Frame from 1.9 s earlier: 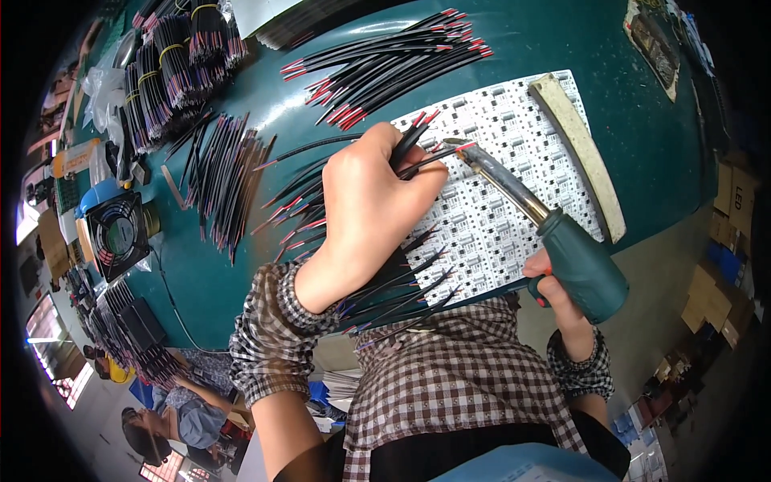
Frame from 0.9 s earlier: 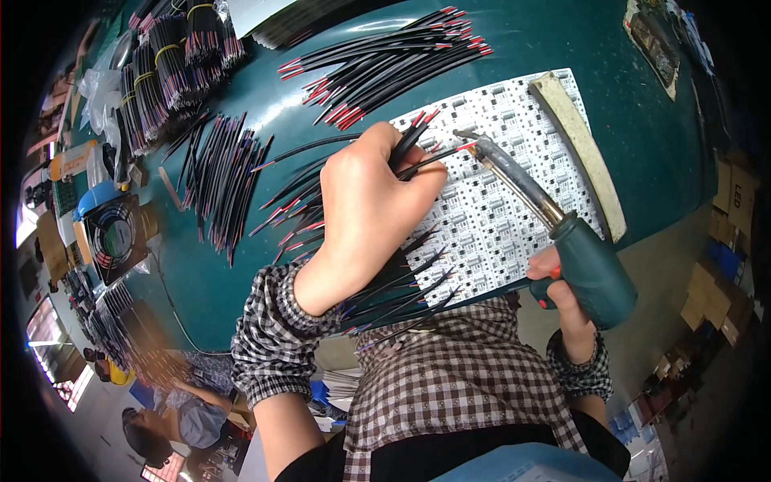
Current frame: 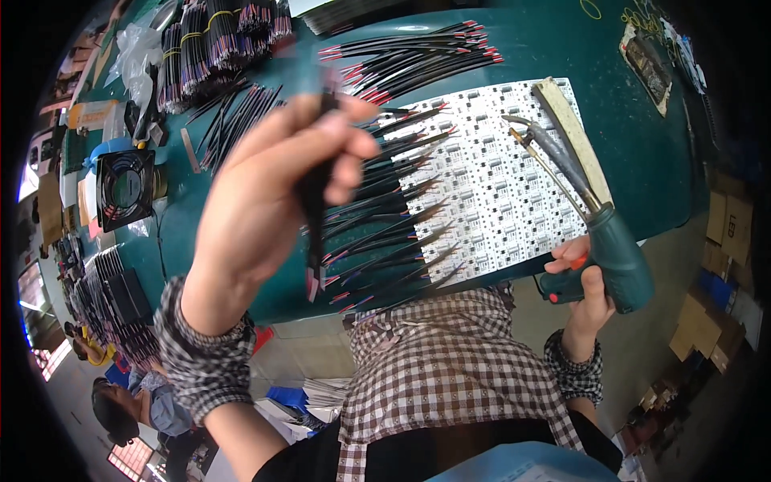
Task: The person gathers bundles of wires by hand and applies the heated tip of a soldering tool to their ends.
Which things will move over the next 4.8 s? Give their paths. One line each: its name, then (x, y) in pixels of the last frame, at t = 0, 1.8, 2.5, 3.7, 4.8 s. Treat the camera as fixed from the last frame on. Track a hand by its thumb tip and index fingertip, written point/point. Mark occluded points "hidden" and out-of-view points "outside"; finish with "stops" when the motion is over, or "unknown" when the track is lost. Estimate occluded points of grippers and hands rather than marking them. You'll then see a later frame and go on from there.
green soldering gun: (604, 231) (586, 249) (570, 262) (575, 260) (562, 256)
handful of black wires with red tips: (316, 181) (410, 179) (409, 178) (411, 179) hidden
left hand: (343, 114)/(366, 107) (443, 175)/(427, 171) (449, 173)/(434, 170) (449, 173)/(434, 170) unknown
right hand: (589, 270)/(576, 237) (579, 294)/(556, 259) (535, 310)/(561, 250) (542, 308)/(566, 246) (525, 303)/(553, 245)

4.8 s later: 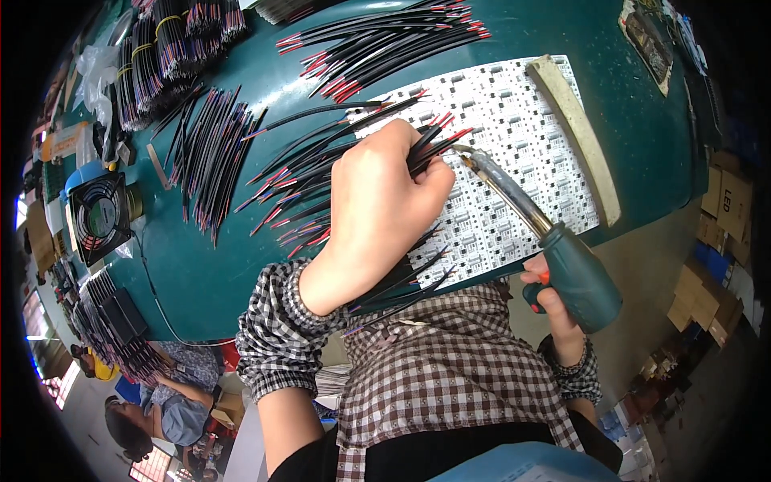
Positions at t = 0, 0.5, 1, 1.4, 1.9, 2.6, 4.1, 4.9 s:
green soldering gun: (560, 246) (561, 248) (575, 243) (563, 243) (559, 245) (555, 246) (579, 258) (562, 263)
handful of black wires with red tips: hidden (391, 173) (389, 182) (390, 172) (388, 171) (389, 171) (372, 199) (387, 195)
right hand: (523, 298)/(550, 233) (520, 302)/(551, 234) (537, 298)/(563, 228) (522, 298)/(553, 227) (518, 296)/(547, 231) (514, 299)/(542, 236) (565, 306)/(547, 255) (530, 315)/(556, 249)

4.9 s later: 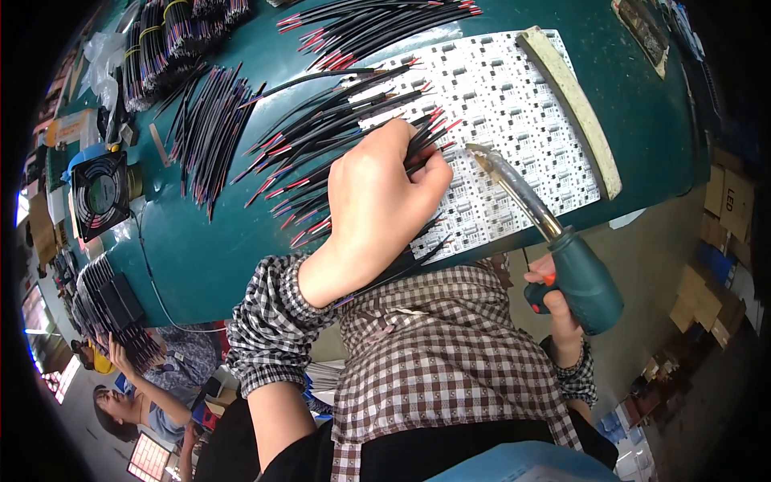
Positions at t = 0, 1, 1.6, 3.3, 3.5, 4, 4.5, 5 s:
handful of black wires with red tips: (385, 171) (390, 173) (389, 174) (398, 181) (398, 181) (397, 181) (396, 177) (399, 175)
right hand: (534, 300)/(560, 234) (525, 298)/(553, 236) (524, 304)/(549, 246) (521, 295)/(550, 235) (519, 295)/(548, 236) (529, 299)/(560, 234) (538, 294)/(563, 223) (522, 293)/(549, 229)

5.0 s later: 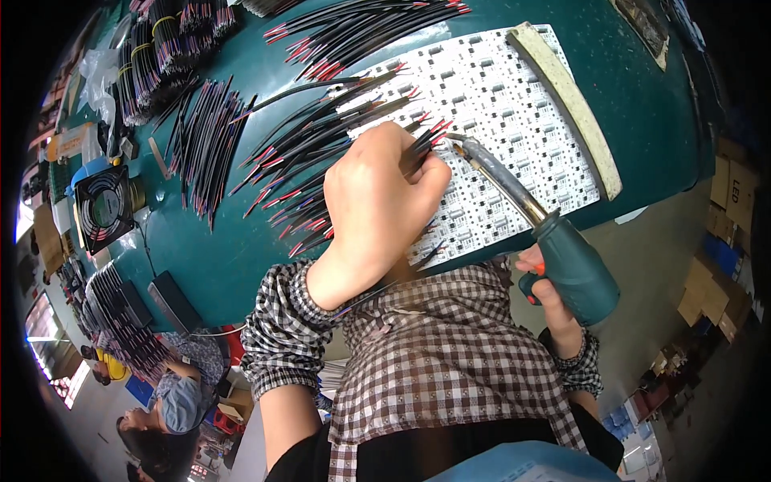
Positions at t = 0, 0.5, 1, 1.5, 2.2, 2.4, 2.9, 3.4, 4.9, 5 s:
green soldering gun: (558, 235) (554, 237) (565, 240) (592, 247) (582, 255) (580, 259) (563, 264) (559, 259) (572, 258) (571, 260)
handful of black wires with red tips: (387, 176) (387, 175) (387, 174) (287, 197) (372, 194) (379, 197) (382, 199) (382, 199) (389, 196) (389, 196)
left hand: (426, 159)/(405, 158) (426, 160)/(406, 157) (425, 158)/(404, 157) (330, 178)/(337, 121) (419, 183)/(409, 173) (424, 181)/(407, 181) (428, 184)/(409, 184) (426, 184)/(408, 188) (434, 180)/(416, 181) (434, 180)/(414, 182)
right hand: (516, 289)/(544, 224) (512, 291)/(539, 231) (525, 299)/(555, 225) (574, 298)/(559, 249) (565, 306)/(551, 255) (565, 309)/(551, 261) (526, 315)/(552, 251) (521, 310)/(547, 250) (548, 306)/(558, 251) (539, 306)/(559, 246)

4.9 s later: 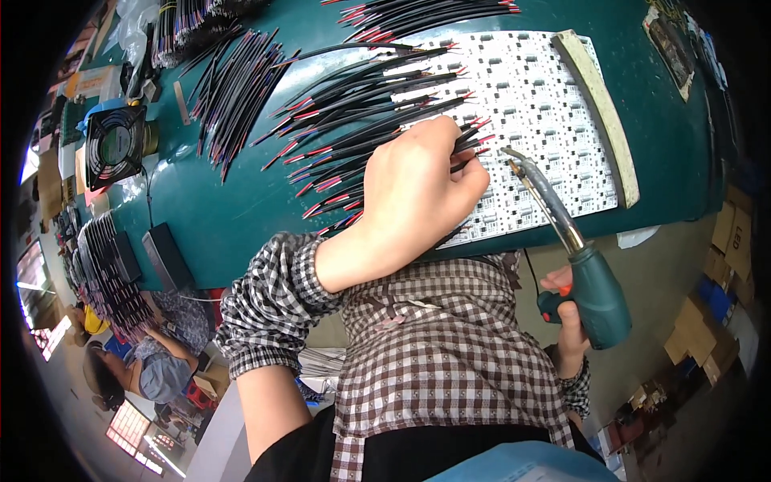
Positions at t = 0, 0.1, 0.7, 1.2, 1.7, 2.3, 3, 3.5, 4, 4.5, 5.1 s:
green soldering gun: (585, 263) (583, 265) (577, 264) (576, 264) (625, 250) (582, 256) (574, 253) (581, 259) (610, 257) (601, 273) (574, 286)
handful of black wires with red tips: (418, 171) (419, 171) (421, 173) (421, 169) (418, 171) (422, 173) (423, 170) (424, 170) (353, 152) (418, 185) (421, 192)
left hand: (466, 163)/(448, 160) (466, 162)/(447, 161) (466, 163)/(447, 159) (467, 162)/(446, 162) (463, 167)/(446, 160) (463, 161)/(451, 158) (467, 162)/(451, 160) (469, 162)/(452, 159) (392, 151)/(403, 131) (461, 179)/(448, 173) (460, 185)/(445, 184)
right hand: (559, 305)/(571, 256) (550, 306)/(572, 252) (547, 303)/(544, 278) (539, 306)/(561, 257) (593, 304)/(587, 250) (544, 305)/(573, 242) (534, 301)/(564, 243) (541, 304)/(569, 246) (587, 304)/(573, 264) (579, 315)/(571, 267) (525, 330)/(560, 276)

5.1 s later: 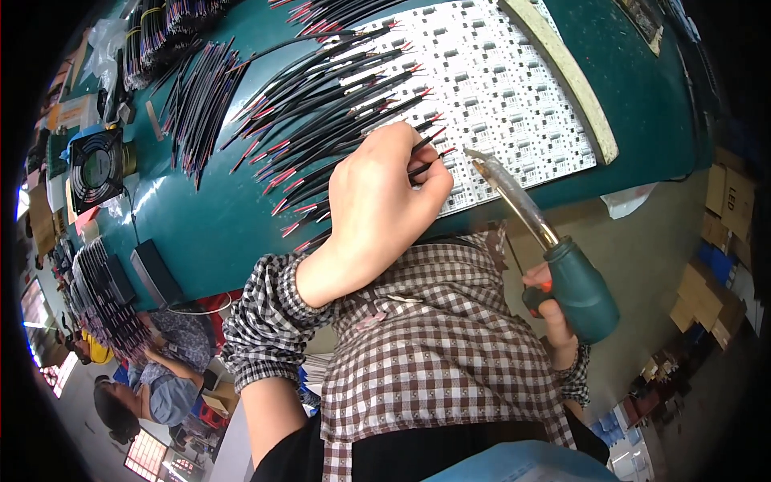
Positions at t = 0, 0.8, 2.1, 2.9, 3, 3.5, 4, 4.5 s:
right hand: (517, 309)/(548, 249) (517, 303)/(539, 252) (523, 303)/(549, 240) (518, 299)/(543, 241) (517, 298)/(541, 244) (525, 300)/(550, 239) (529, 302)/(556, 234) (521, 297)/(549, 234)

